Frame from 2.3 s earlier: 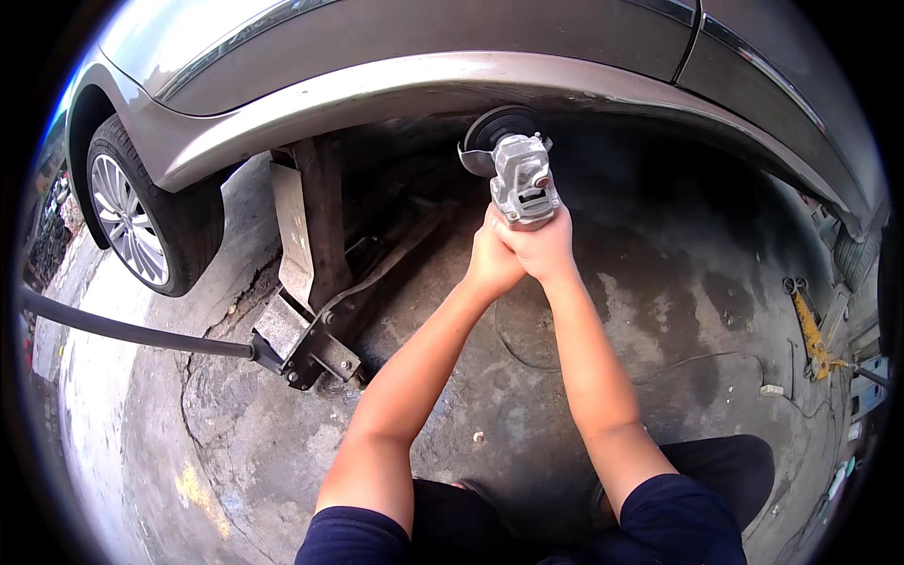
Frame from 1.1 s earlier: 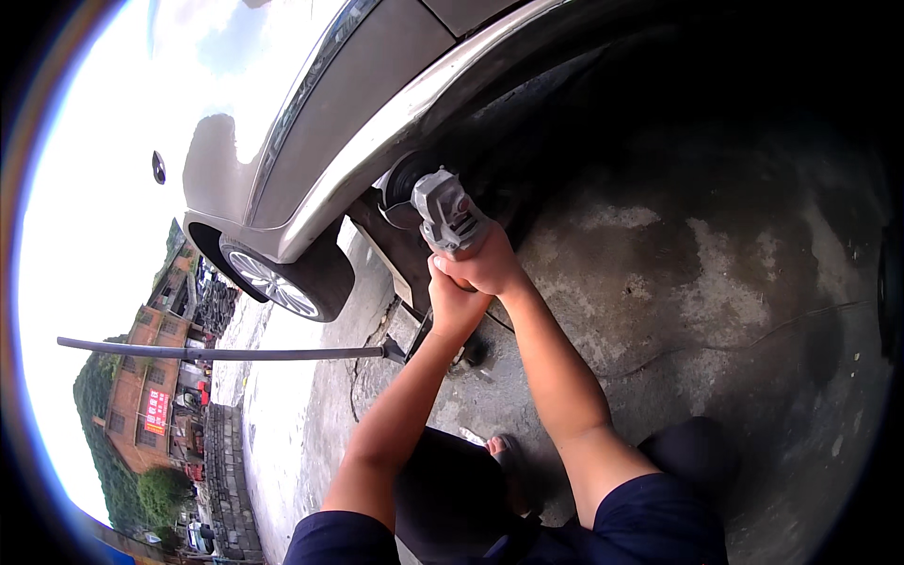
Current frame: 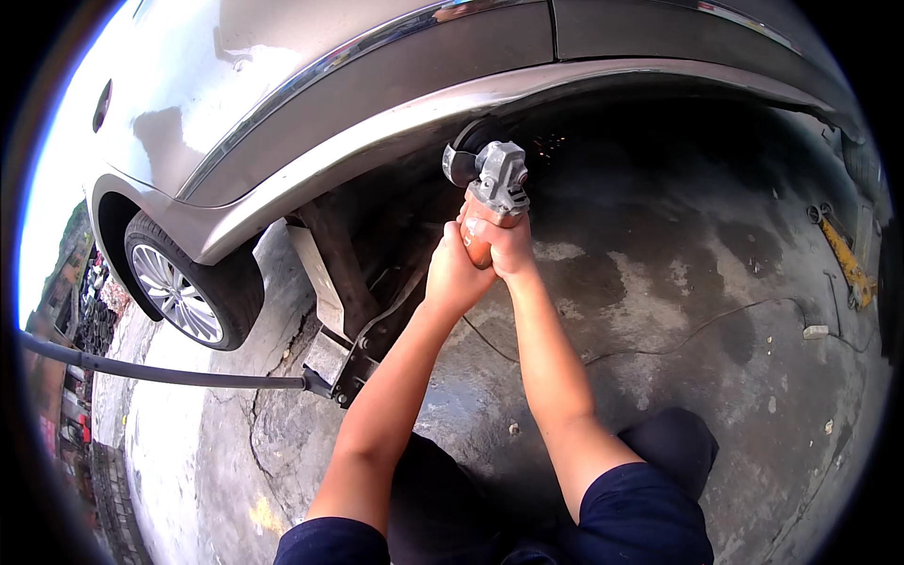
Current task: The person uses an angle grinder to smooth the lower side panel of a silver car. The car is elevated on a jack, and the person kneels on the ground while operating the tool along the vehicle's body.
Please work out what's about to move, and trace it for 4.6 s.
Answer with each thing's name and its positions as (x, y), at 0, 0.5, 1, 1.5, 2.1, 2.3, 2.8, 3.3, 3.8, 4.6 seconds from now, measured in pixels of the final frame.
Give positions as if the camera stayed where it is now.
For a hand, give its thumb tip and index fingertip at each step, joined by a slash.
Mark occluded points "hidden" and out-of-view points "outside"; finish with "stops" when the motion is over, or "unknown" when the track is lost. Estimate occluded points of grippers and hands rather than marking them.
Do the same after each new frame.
orange and silver angle grinder: (492, 188) (482, 195) (501, 190) (499, 190) (464, 197) (462, 198) (449, 194) (447, 194) (432, 194) (440, 197)
left hand: (497, 258)/(463, 238) (503, 265)/(469, 236) (527, 263)/(495, 227) (524, 260)/(488, 234) (487, 254)/(449, 237) (479, 259)/(442, 240) (460, 256)/(424, 235) (445, 254)/(413, 228) (434, 253)/(402, 225) (485, 258)/(468, 230)
right hand: (467, 227)/(466, 198) (460, 230)/(463, 209) (474, 222)/(489, 202) (473, 227)/(479, 206) (451, 238)/(446, 211) (449, 239)/(443, 211) (443, 235)/(433, 203) (438, 227)/(429, 199) (416, 233)/(413, 202) (424, 235)/(444, 203)

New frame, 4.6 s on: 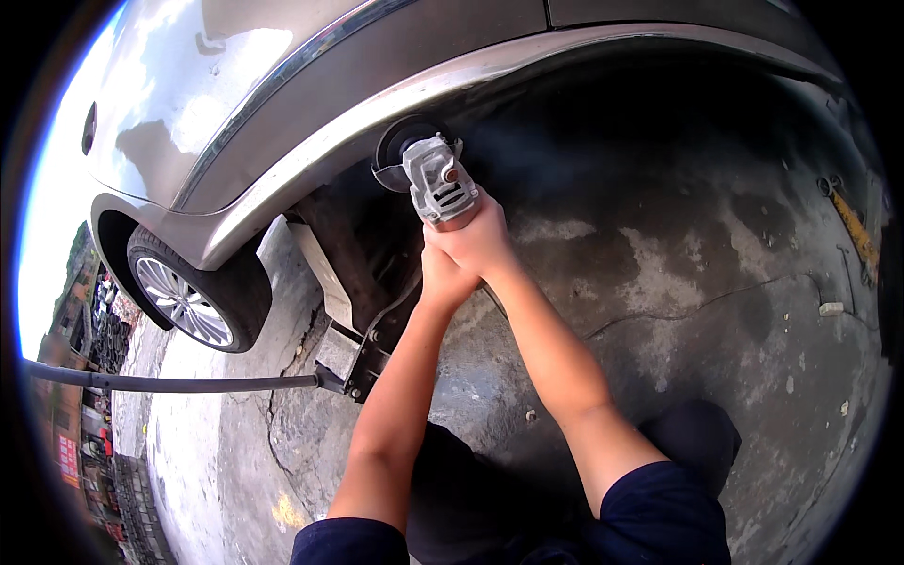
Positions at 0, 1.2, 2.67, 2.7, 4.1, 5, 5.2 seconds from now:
orange and silver angle grinder: (438, 181) (446, 172) (465, 167) (461, 173) (467, 178) (466, 176) (485, 170)
left hand: (491, 243)/(470, 214) (496, 238)/(472, 210) (502, 226)/(465, 209) (501, 228)/(464, 212) (499, 235)/(463, 220) (509, 231)/(477, 209) (510, 230)/(478, 209)
right hand: (424, 223)/(443, 188) (431, 225)/(443, 189) (445, 214)/(452, 183) (442, 217)/(450, 186) (451, 218)/(451, 191) (455, 217)/(461, 190) (464, 213)/(467, 187)

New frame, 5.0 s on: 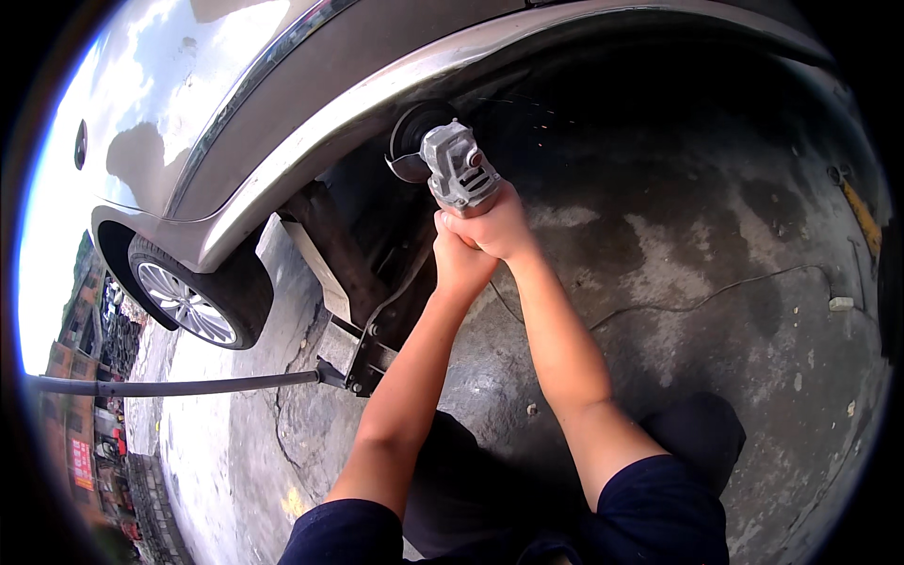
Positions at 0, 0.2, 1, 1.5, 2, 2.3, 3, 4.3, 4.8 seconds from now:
orange and silver angle grinder: (456, 169) (476, 162) (458, 168) (446, 177) (429, 178) (424, 185) (447, 178) (480, 160) (448, 181)
left hand: (503, 225)/(470, 203) (505, 223)/(472, 202) (484, 227)/(450, 215) (464, 237)/(427, 227) (462, 235)/(426, 222) (460, 238)/(424, 226) (466, 239)/(430, 225) (496, 229)/(460, 213) (503, 251)/(485, 213)
right hand: (444, 214)/(450, 185) (453, 209)/(456, 181) (447, 215)/(441, 184) (439, 220)/(429, 190) (415, 224)/(412, 194) (416, 227)/(407, 199) (429, 220)/(424, 190) (454, 207)/(452, 175) (427, 225)/(452, 190)

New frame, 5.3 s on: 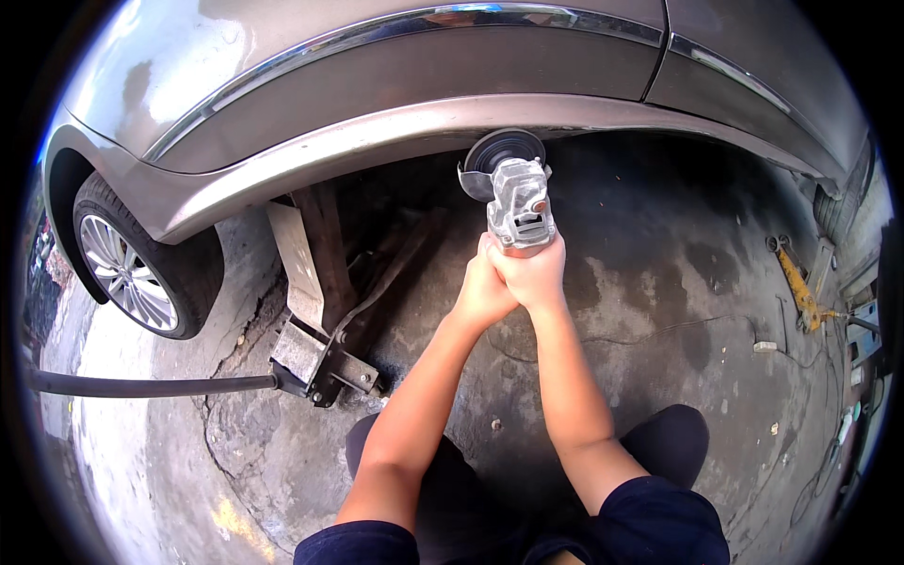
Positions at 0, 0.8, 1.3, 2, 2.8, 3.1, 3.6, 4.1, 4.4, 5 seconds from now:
orange and silver angle grinder: (518, 202) (518, 206) (493, 209) (464, 204) (455, 200) (466, 201) (481, 199) (473, 206) (495, 200) (498, 206)
left hand: (537, 280)/(515, 235) (541, 272)/(526, 236) (535, 280)/(517, 238) (509, 271)/(498, 238) (512, 263)/(499, 233) (509, 266)/(497, 236) (512, 267)/(498, 233) (513, 272)/(498, 236) (519, 273)/(504, 237) (523, 276)/(505, 235)
right hand: (480, 245)/(505, 215) (487, 243)/(508, 212) (466, 249)/(493, 216) (437, 248)/(464, 212) (440, 247)/(468, 211) (439, 247)/(466, 211) (442, 245)/(470, 211) (443, 246)/(470, 212) (457, 243)/(485, 211) (466, 245)/(492, 213)

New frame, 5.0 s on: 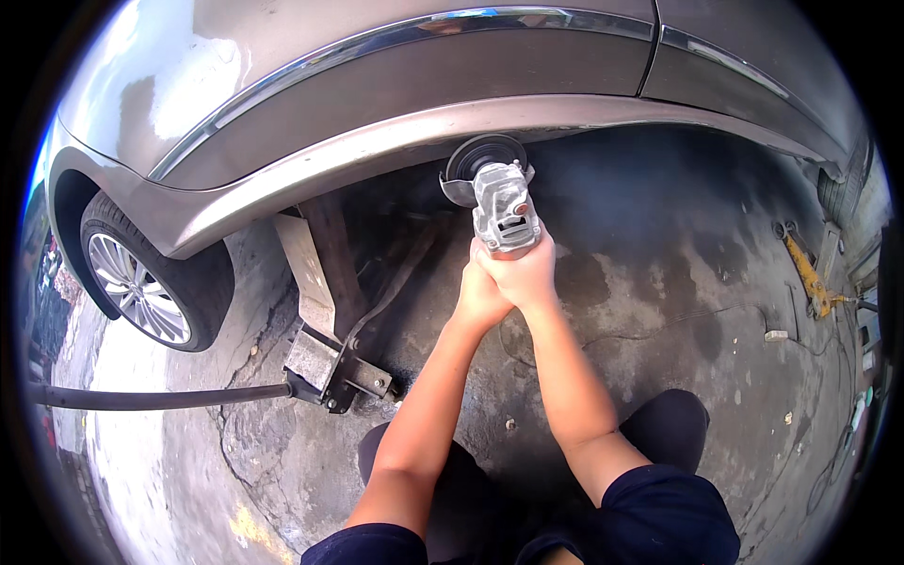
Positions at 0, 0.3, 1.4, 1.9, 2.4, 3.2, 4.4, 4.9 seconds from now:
orange and silver angle grinder: (503, 205) (492, 209) (490, 205) (495, 204) (487, 203) (490, 203) (486, 208) (454, 207)
left hand: (531, 274)/(512, 233) (539, 274)/(516, 234) (543, 275)/(531, 240) (550, 267)/(534, 235) (539, 267)/(525, 236) (546, 267)/(525, 230) (529, 277)/(504, 235) (517, 271)/(496, 234)
right hand: (473, 245)/(497, 212) (480, 246)/(503, 216) (479, 249)/(508, 220) (485, 246)/(509, 217) (472, 247)/(496, 216) (480, 245)/(505, 212) (467, 248)/(492, 218) (447, 250)/(473, 217)

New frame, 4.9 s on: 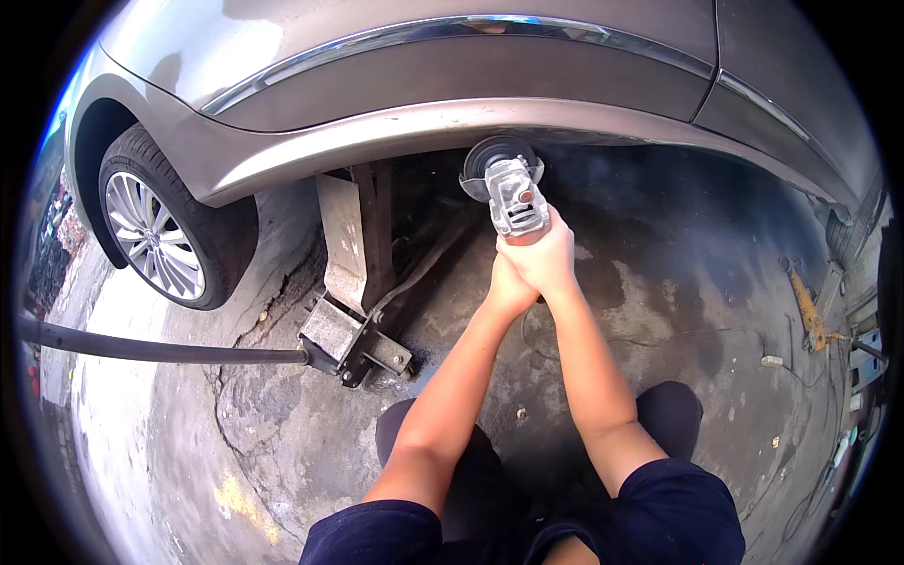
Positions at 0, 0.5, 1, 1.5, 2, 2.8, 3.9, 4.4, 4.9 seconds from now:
orange and silver angle grinder: (513, 196) (507, 200) (508, 198) (502, 195) (499, 199) (493, 204) (517, 197) (507, 199) (528, 197)
left hand: (563, 264)/(546, 228) (553, 265)/(543, 235) (550, 258)/(540, 229) stops
right hand: (503, 235)/(529, 208) (495, 237)/(520, 212) (489, 238)/(515, 209) (483, 239)/(509, 207) (481, 238)/(506, 209) (483, 240)/(511, 211) (497, 236)/(523, 207) (505, 236)/(528, 208) (513, 233)/(539, 208)

